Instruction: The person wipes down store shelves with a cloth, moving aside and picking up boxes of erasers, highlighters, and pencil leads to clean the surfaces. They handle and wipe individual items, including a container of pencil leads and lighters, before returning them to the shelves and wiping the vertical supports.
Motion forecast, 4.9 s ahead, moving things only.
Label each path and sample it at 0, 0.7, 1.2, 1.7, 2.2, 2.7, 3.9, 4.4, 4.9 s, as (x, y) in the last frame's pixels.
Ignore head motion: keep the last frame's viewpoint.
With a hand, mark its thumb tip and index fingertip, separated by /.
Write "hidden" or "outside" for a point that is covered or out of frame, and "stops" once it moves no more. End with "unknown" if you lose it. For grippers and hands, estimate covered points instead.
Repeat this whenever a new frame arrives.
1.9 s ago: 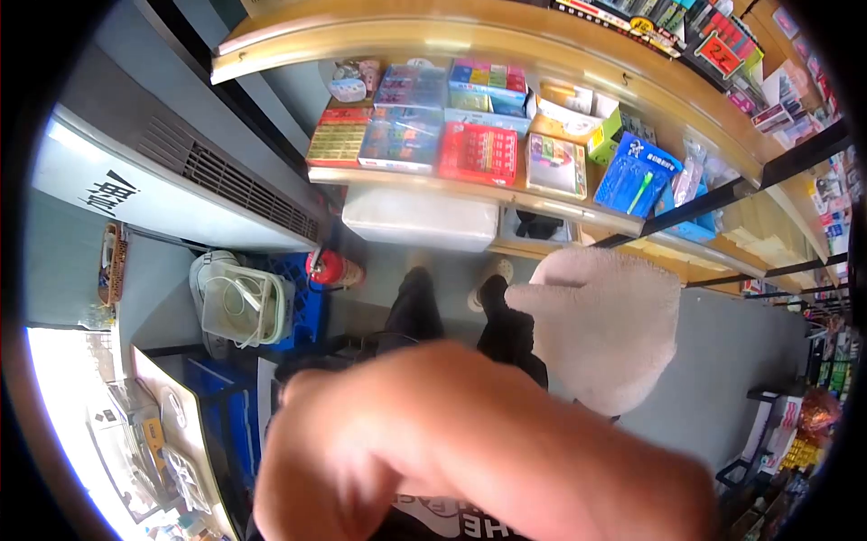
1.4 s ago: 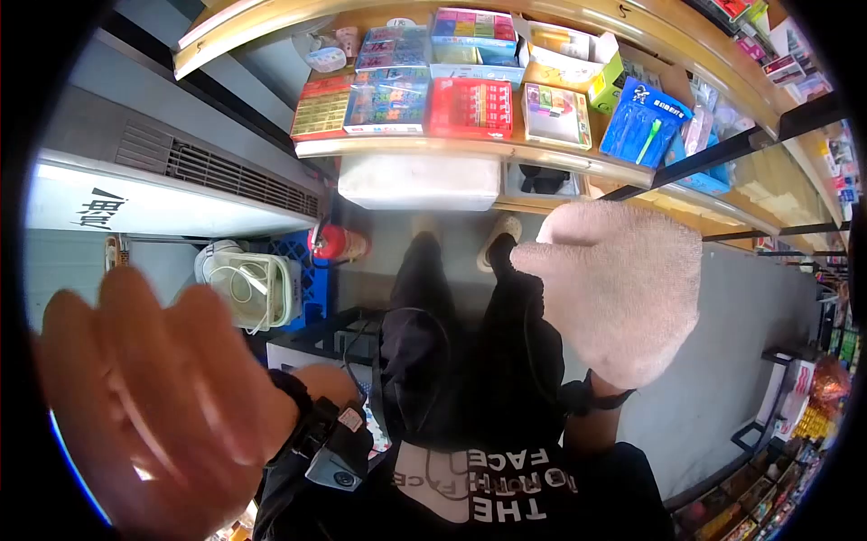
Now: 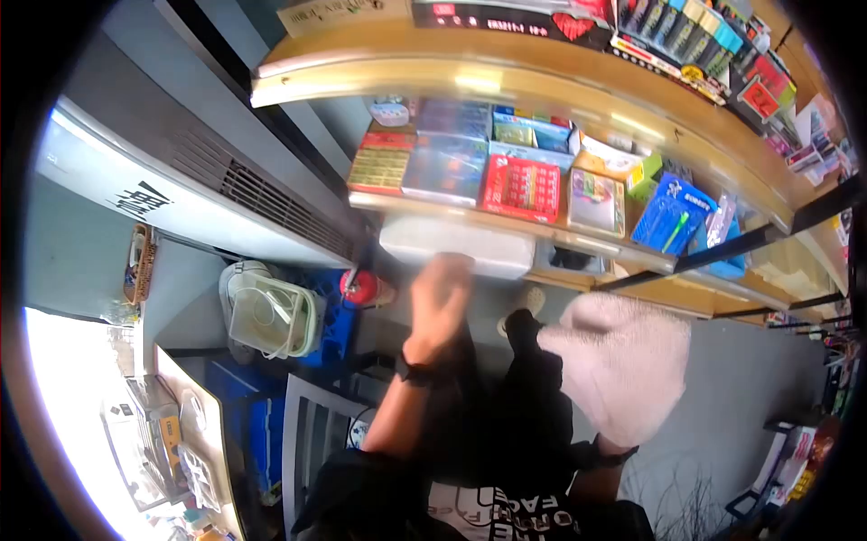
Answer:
pale pink towel: (623, 362) (627, 341) (622, 362) (620, 369) (599, 406) (619, 397) (578, 420) (606, 370) (601, 400)
blue cartoon-printed eraser: hidden hidden hidden (572, 328) (571, 403) (590, 404) (551, 403) (587, 402) (555, 405)
left hand: (464, 277)/(468, 266) (456, 176)/(450, 182) (454, 173)/(442, 174) (545, 328)/(536, 313) (378, 497)/(483, 381) unknown
right hand: (602, 353)/(590, 341) (595, 348)/(585, 340) (578, 352)/(576, 328) (591, 375)/(599, 338) (600, 417)/(582, 367) (613, 372)/(581, 343) (603, 399)/(586, 372) (603, 389)/(593, 355) (579, 384)/(582, 360)

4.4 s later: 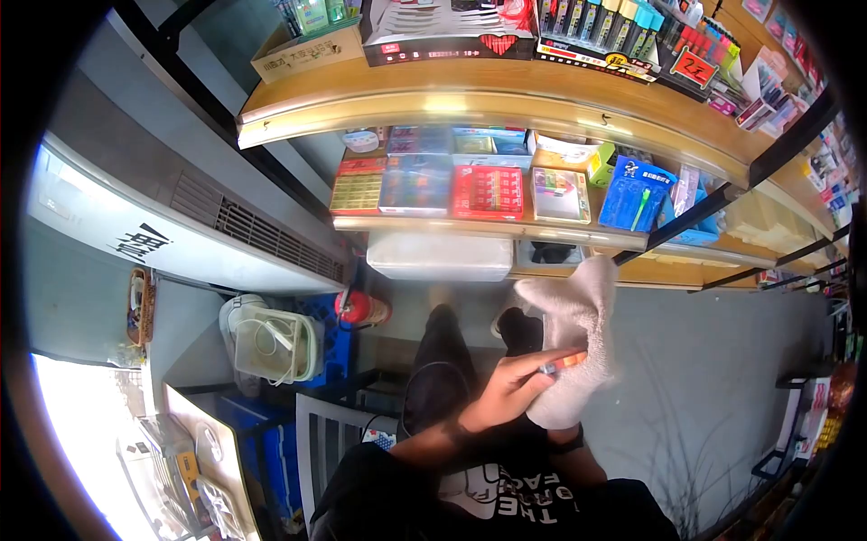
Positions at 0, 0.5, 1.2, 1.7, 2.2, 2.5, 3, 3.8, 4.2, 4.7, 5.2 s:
pale pink towel: (577, 338) (575, 365) (578, 343) (579, 326) (581, 331) (577, 333) (575, 350) (582, 372) (573, 361) (557, 359) (543, 329)
blue cartoon-printed eraser: (558, 365) (531, 374) (412, 185) hidden hidden hidden hidden hidden hidden hidden hidden
left hand: (556, 377)/(568, 348) (524, 389)/(546, 370) (423, 197)/(423, 189) (417, 191)/(429, 179) (411, 195)/(413, 188) (416, 194)/(417, 188) (384, 166)/(392, 146) unknown
right hand: (577, 356)/(563, 326) (551, 352)/(552, 332) (560, 314)/(571, 309) (564, 313)/(576, 311) (563, 317)/(577, 316) (561, 317)/(575, 315) (545, 328)/(559, 327) (559, 347)/(559, 343) (553, 356)/(544, 334) (540, 352)/(533, 328) (516, 320)/(506, 294)

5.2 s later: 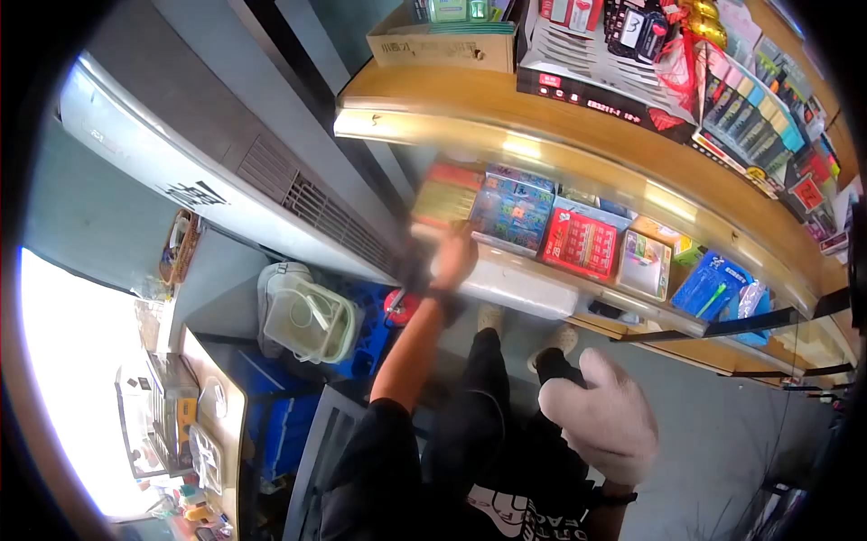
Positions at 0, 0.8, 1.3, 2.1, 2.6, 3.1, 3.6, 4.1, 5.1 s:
pale pink towel: (607, 417) (617, 399) (639, 433) (628, 475) (623, 486) (634, 482) stops
yellow eraser with barcode: hidden hidden (584, 402) (634, 484) (627, 502) (624, 501) stops
left hand: (469, 238)/(475, 226) (468, 198)/(472, 183) (574, 408)/(581, 394) (620, 499)/(641, 471) (617, 515)/(632, 490) (609, 506)/(630, 490) (605, 508)/(624, 494) (605, 508)/(620, 486) (608, 505)/(623, 485)
right hand: (585, 400)/(585, 374) (600, 391)/(607, 362) (608, 436)/(627, 403) (623, 449)/(612, 415) (629, 463)/(635, 429) (627, 467)/(640, 437) (631, 469)/(645, 443) (625, 476)/(641, 453) (615, 474)/(627, 457)

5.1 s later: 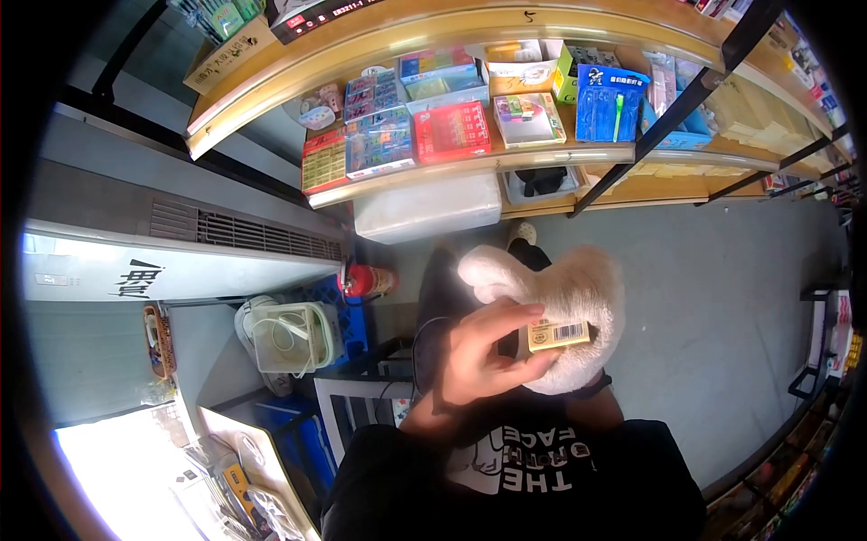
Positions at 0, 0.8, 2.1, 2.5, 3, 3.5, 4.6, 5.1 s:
pale pink towel: (574, 304) (574, 297) (560, 243) (542, 212) (536, 210) (538, 226) (591, 290) (607, 286)
left hand: (555, 346)/(540, 306) (561, 340)/(541, 299) (325, 162)/(325, 159) (334, 151)/(330, 143) (335, 142)/(333, 138) (340, 151)/(342, 136) (367, 56)/(350, 16) outside
right hand: (545, 305)/(547, 279) (544, 306)/(542, 289) (541, 236)/(538, 229) (517, 211)/(532, 213) (510, 211)/(505, 202) (512, 228)/(503, 215) (557, 284)/(548, 278) (571, 281)/(563, 279)

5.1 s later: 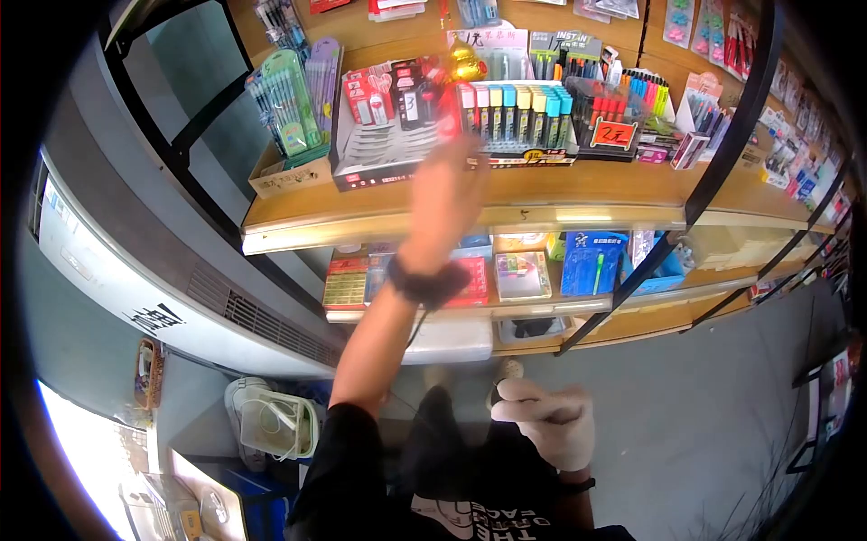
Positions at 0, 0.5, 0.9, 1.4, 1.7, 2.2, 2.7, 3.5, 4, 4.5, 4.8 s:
pale pink towel: (553, 419) (586, 426) (587, 423) (584, 421) (580, 418) (558, 406) (561, 405) (557, 402) (554, 400) (528, 385) (525, 429)
left hand: (484, 163)/(478, 147) (563, 132)/(540, 139) (562, 124)/(539, 133) (561, 129)/(543, 136) (507, 227)/(513, 216) (466, 297)/(459, 288) (467, 284)/(441, 264) (470, 276)/(454, 269) (462, 283)/(458, 283) (497, 403)/(495, 388) (494, 419)/(492, 404)
right hand: (527, 415)/(520, 414) (561, 413)/(557, 412) (562, 409)/(560, 406) (560, 405)/(560, 402) (553, 408)/(552, 402) (537, 399)/(536, 389) (540, 404)/(548, 391) (537, 399)/(538, 392) (533, 398)/(531, 389) (501, 421)/(499, 410) (493, 434)/(492, 421)

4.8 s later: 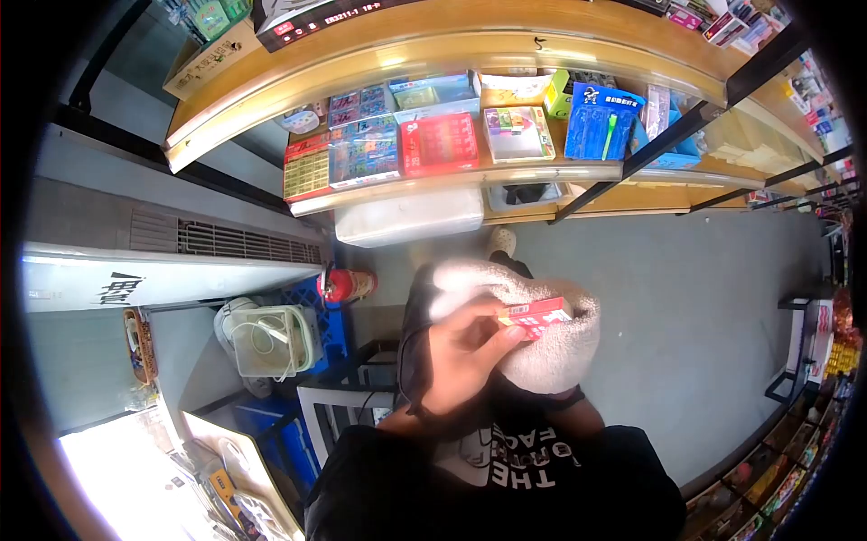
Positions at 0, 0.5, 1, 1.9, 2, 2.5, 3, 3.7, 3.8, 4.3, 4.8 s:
pale pink towel: (553, 338) (551, 338) (552, 332) (552, 339) (551, 340) (546, 331) (543, 330) (543, 333) (544, 333) (560, 328) (561, 304)
red eraser pack: (535, 316) (533, 329) (534, 342) (523, 364) (521, 369) (521, 368) (522, 376) (511, 375) (511, 376) (510, 334) (535, 284)
left hand: (518, 333)/(513, 311) (514, 344)/(512, 320) (514, 356)/(517, 331) (518, 364)/(528, 344) (516, 363)/(526, 344) (516, 365)/(526, 348) (509, 374)/(516, 344) (503, 363)/(507, 344) (504, 361)/(507, 343) (511, 341)/(509, 334) (534, 304)/(525, 280)
right hand: (512, 345)/(510, 329) (507, 347)/(507, 325) (502, 353)/(507, 325) (497, 358)/(506, 316) (496, 359)/(508, 314) (504, 359)/(517, 314) (515, 353)/(517, 315) (535, 345)/(536, 316) (536, 342)/(541, 314) (535, 322)/(547, 284) (540, 294)/(540, 269)

